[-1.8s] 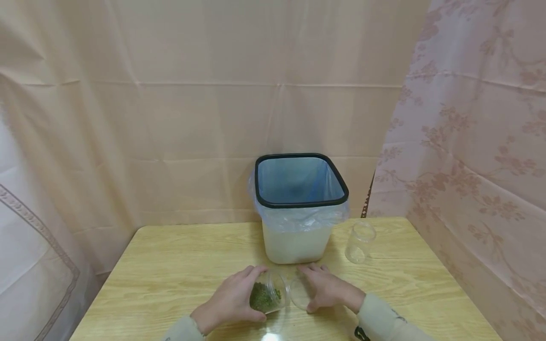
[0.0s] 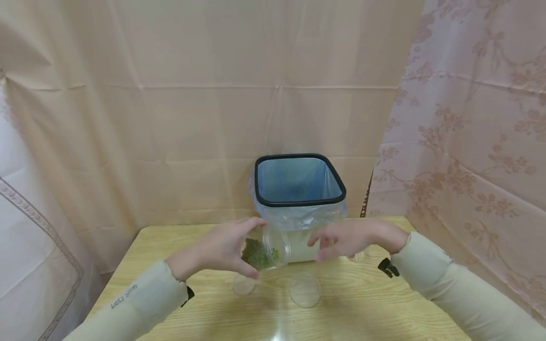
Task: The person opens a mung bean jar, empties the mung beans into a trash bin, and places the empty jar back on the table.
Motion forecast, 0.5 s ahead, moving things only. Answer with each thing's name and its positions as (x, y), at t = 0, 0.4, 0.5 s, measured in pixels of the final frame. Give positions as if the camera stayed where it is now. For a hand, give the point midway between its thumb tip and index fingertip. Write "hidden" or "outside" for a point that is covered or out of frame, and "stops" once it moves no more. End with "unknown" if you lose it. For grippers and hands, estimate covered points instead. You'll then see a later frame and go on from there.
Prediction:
clear plastic mung bean jar: (265, 249) (265, 232) (264, 226)
left hand: (264, 248) (264, 232) (264, 227)
right hand: (313, 252) (313, 218) (314, 208)

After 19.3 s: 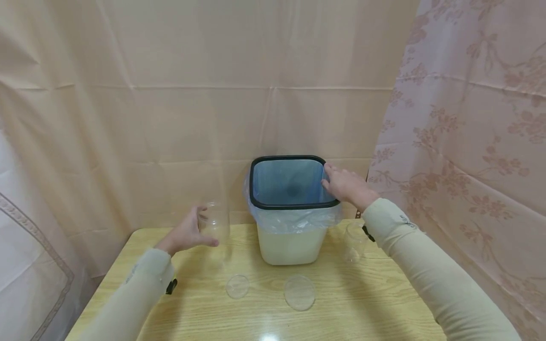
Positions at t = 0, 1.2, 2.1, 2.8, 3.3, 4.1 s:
clear plastic mung bean jar: (214, 222) (217, 246) stops
left hand: (214, 224) (215, 243) stops

